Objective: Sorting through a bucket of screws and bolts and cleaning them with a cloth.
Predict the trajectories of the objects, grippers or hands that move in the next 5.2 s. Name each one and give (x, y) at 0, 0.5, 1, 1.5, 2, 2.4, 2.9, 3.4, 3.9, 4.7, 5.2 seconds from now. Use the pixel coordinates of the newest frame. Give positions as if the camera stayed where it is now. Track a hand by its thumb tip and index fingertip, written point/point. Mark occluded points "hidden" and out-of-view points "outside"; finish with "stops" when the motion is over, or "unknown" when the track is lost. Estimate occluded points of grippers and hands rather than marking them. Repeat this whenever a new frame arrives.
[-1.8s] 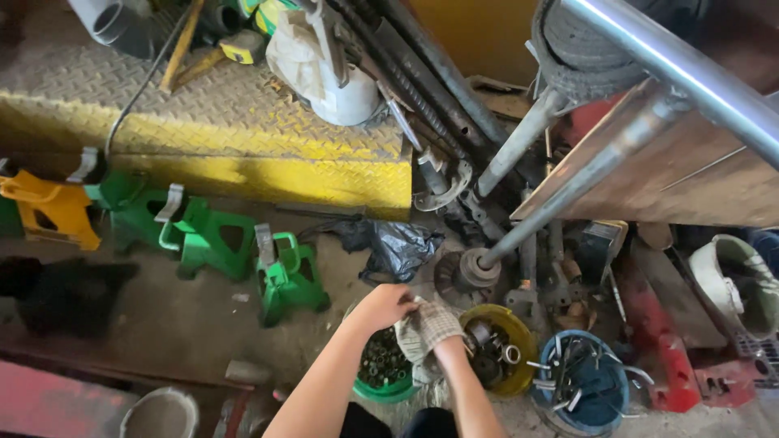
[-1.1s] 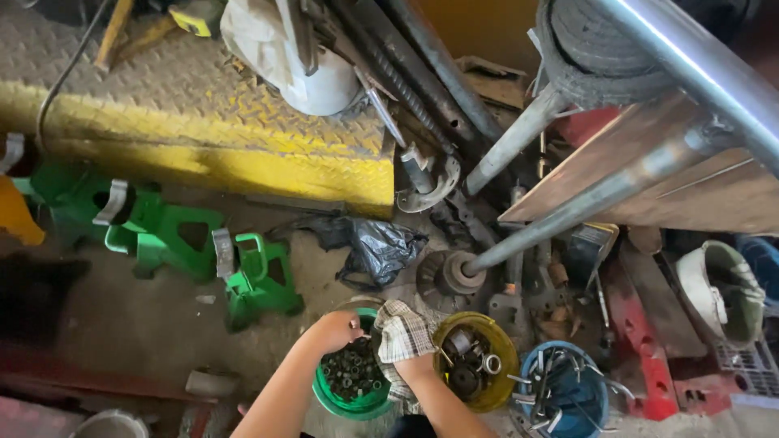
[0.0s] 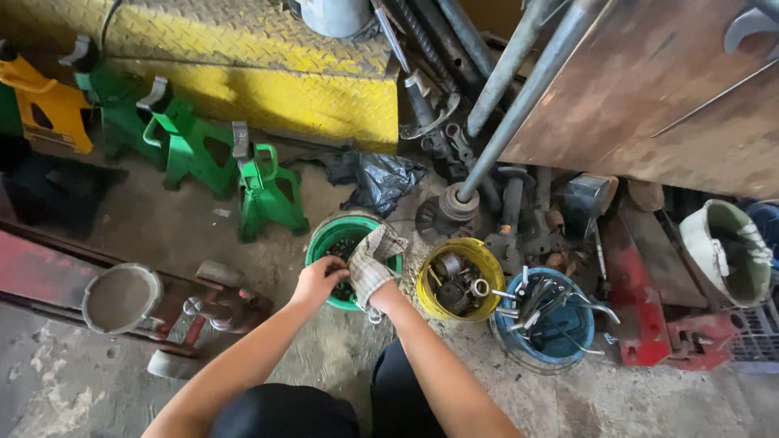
dirty off-white cloth: (375, 255) (375, 264) (369, 258) (367, 261) stops
small dark metal bolts: (341, 271) (351, 264) (342, 253) (338, 256) (328, 252) hidden hidden hidden hidden hidden hidden
left hand: (347, 274)/(344, 267) (353, 270)/(356, 262) (341, 262)/(341, 240) (343, 268)/(340, 252) (334, 262)/(333, 249) (327, 270)/(335, 259) (335, 262)/(334, 255) (333, 266)/(331, 261) (348, 257)/(344, 243) (348, 271)/(347, 246) (337, 262)/(331, 247)
right hand: (352, 280)/(352, 270) (353, 276)/(348, 263) (351, 272)/(350, 257) (356, 261)/(349, 252) (367, 247)/(357, 248) (385, 245)/(374, 236) (387, 244)/(374, 236) (387, 242)/(371, 241) (376, 243)/(367, 234) (360, 257)/(346, 251) (367, 245)/(356, 249)

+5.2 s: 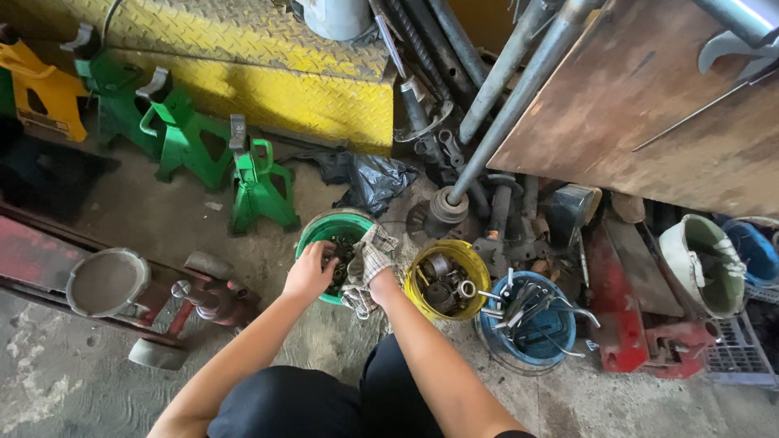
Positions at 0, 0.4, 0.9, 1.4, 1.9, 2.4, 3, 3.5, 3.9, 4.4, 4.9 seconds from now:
small dark metal bolts: (332, 257) (337, 260) (336, 265) stops
left hand: (335, 261)/(330, 246) (340, 263)/(338, 254) (343, 259)/(342, 258) (342, 260)/(343, 262) (348, 268)/(341, 263) (345, 272)/(344, 267) (346, 268)/(350, 259) (349, 266)/(348, 257) (343, 268)/(353, 260) (353, 270)/(349, 257) (353, 273)/(348, 262)
right hand: (366, 246)/(354, 250) (360, 252)/(350, 245) (358, 258)/(352, 255) (363, 254)/(357, 253) (354, 263)/(350, 258) (360, 258)/(353, 259) (356, 269)/(350, 263) (361, 260)/(352, 262) stops

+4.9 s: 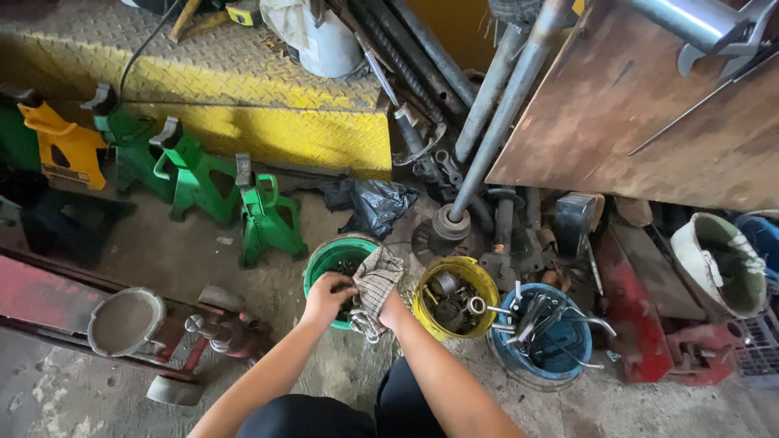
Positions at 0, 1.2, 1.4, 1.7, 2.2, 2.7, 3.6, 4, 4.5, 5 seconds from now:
small dark metal bolts: hidden hidden hidden hidden hidden hidden hidden (345, 264) (345, 286) (354, 286)
left hand: (357, 295)/(351, 285) (351, 293)/(351, 279) (350, 291)/(350, 277) (347, 279)/(339, 277) (339, 284)/(345, 273) (338, 295)/(340, 283) (342, 281)/(340, 278) (355, 273)/(353, 263) (352, 296)/(354, 275) (353, 295)/(354, 276)
right hand: (362, 281)/(357, 282) (356, 287)/(348, 284) (355, 286)/(346, 282) (367, 271)/(357, 264) (387, 265)/(370, 258) (376, 261)/(370, 269) (378, 264)/(368, 270) (378, 270)/(367, 271) (364, 280)/(355, 278) (365, 278)/(358, 277)

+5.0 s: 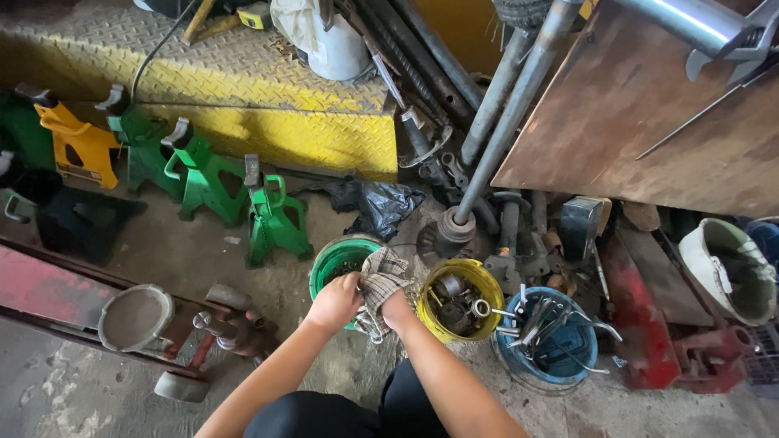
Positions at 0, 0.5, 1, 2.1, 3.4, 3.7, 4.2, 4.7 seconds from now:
dirty off-white cloth: (381, 286) (380, 287) (380, 282) (371, 301) (370, 318) (368, 315) stops
left hand: (358, 296)/(360, 277) (351, 282)/(351, 277) (350, 273)/(349, 271) (361, 292)/(365, 280) (360, 282)/(356, 279) (358, 286)/(360, 275) (361, 285)/(356, 298) (366, 285)/(363, 285)
right hand: (371, 279)/(363, 279) (368, 278)/(360, 275) (359, 281)/(356, 267) (364, 283)/(360, 278) (358, 296)/(357, 295) (365, 286)/(360, 286) (365, 298)/(367, 295) (361, 303)/(365, 294)

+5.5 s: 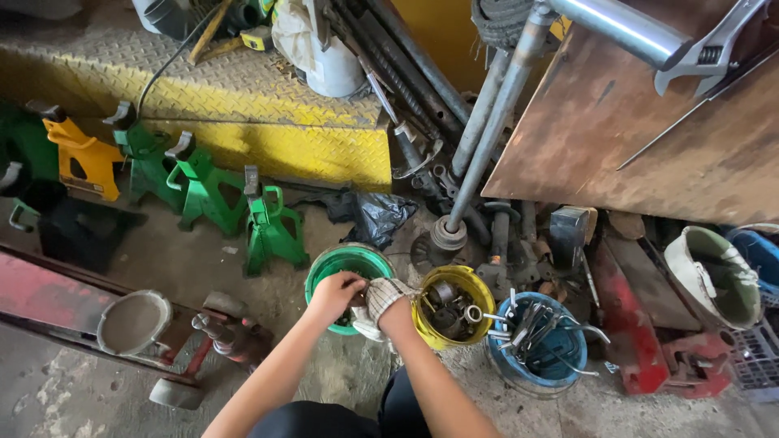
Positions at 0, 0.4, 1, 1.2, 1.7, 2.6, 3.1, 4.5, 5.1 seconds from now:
dirty off-white cloth: (371, 311) (377, 308) (378, 313) (378, 310) (379, 310) (380, 310) (377, 308) (381, 316) (387, 304)
left hand: (362, 282)/(364, 283) (366, 285)/(361, 297) (369, 296)/(367, 294) (373, 298)/(366, 299) (361, 281)/(361, 296) (367, 286)/(370, 283) (371, 286)/(366, 294) (365, 291)/(375, 278) (361, 294)/(360, 280)
right hand: (369, 295)/(368, 291) (369, 303)/(367, 291) (375, 299)/(376, 294) (374, 303)/(375, 293) (375, 297)/(377, 292) (376, 294)/(378, 288) (371, 301)/(376, 293) (389, 288)/(380, 285) (393, 283)/(386, 281)

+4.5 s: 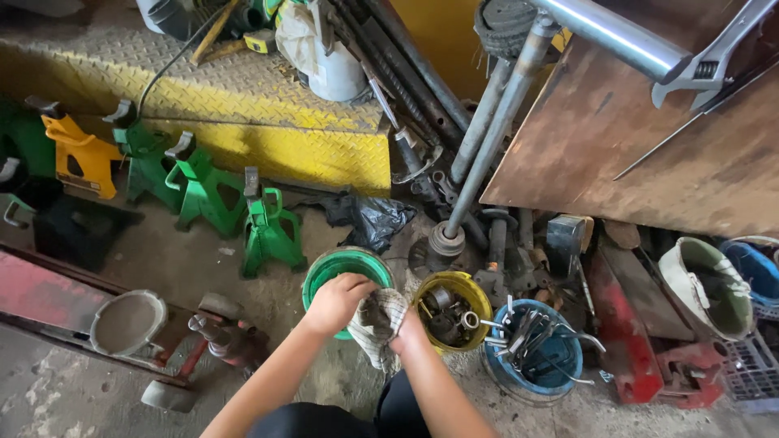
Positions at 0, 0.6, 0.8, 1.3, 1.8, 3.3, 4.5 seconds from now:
dirty off-white cloth: (377, 322) (384, 311) (378, 317) (377, 320) (379, 320) (365, 309) (364, 311)
left hand: (363, 297)/(373, 285) (358, 300)/(357, 286) (349, 312)/(357, 288) (344, 303)/(346, 295) (340, 299)/(340, 293) (351, 303)/(352, 293) (350, 304)/(348, 301)
right hand: (386, 295)/(377, 292) (391, 289)/(384, 287) (386, 293)/(374, 292) (372, 306)/(367, 304) (371, 313)/(371, 305) (352, 315)/(349, 309) (354, 308)/(354, 306)

